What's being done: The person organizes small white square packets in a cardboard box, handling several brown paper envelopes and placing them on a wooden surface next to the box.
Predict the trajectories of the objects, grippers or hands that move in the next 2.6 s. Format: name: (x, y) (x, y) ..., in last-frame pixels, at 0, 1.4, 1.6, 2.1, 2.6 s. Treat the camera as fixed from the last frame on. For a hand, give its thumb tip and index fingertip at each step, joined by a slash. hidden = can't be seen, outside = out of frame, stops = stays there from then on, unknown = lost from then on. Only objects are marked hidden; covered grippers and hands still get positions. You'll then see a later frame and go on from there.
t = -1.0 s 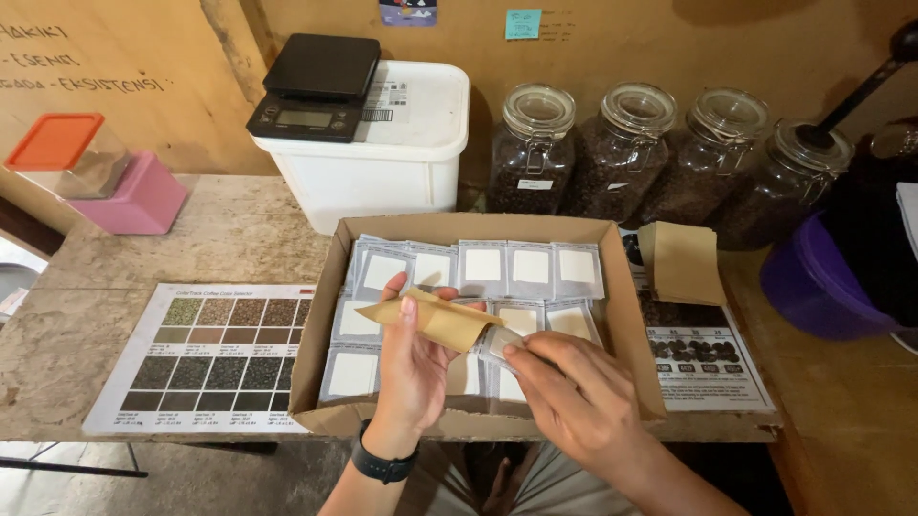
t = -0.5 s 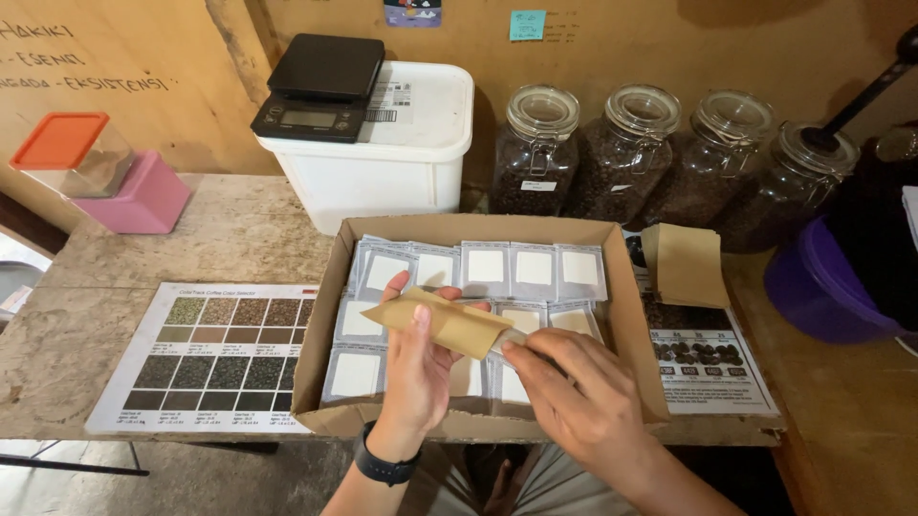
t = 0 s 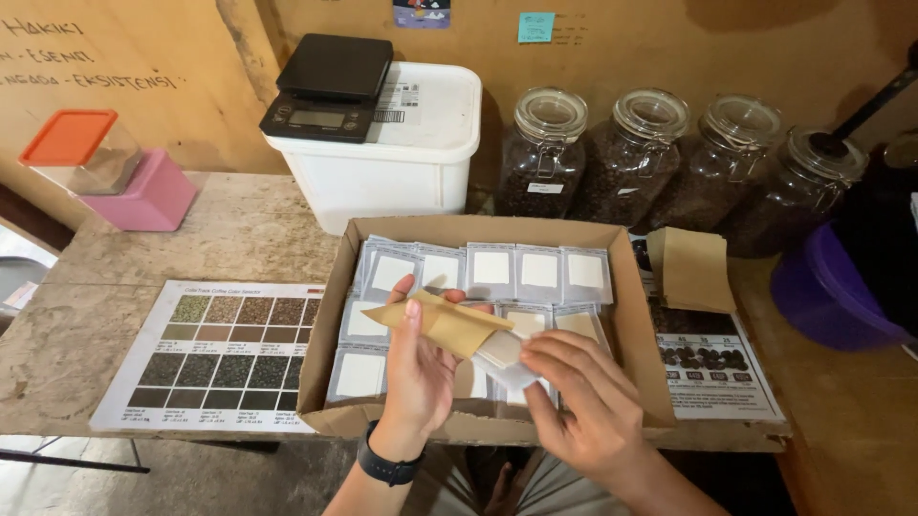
brown paper envelope: (442, 324) (462, 346) (489, 337) (550, 342) (545, 353)
left hand: (412, 305)/(418, 281) (433, 317)/(451, 289) (445, 319)/(481, 301) (534, 386)/(495, 391) (536, 382)/(524, 383)
right hand: (525, 377)/(522, 356) (493, 381)/(482, 344) (531, 364)/(520, 333) (574, 351)/(584, 374) (566, 349)/(557, 325)

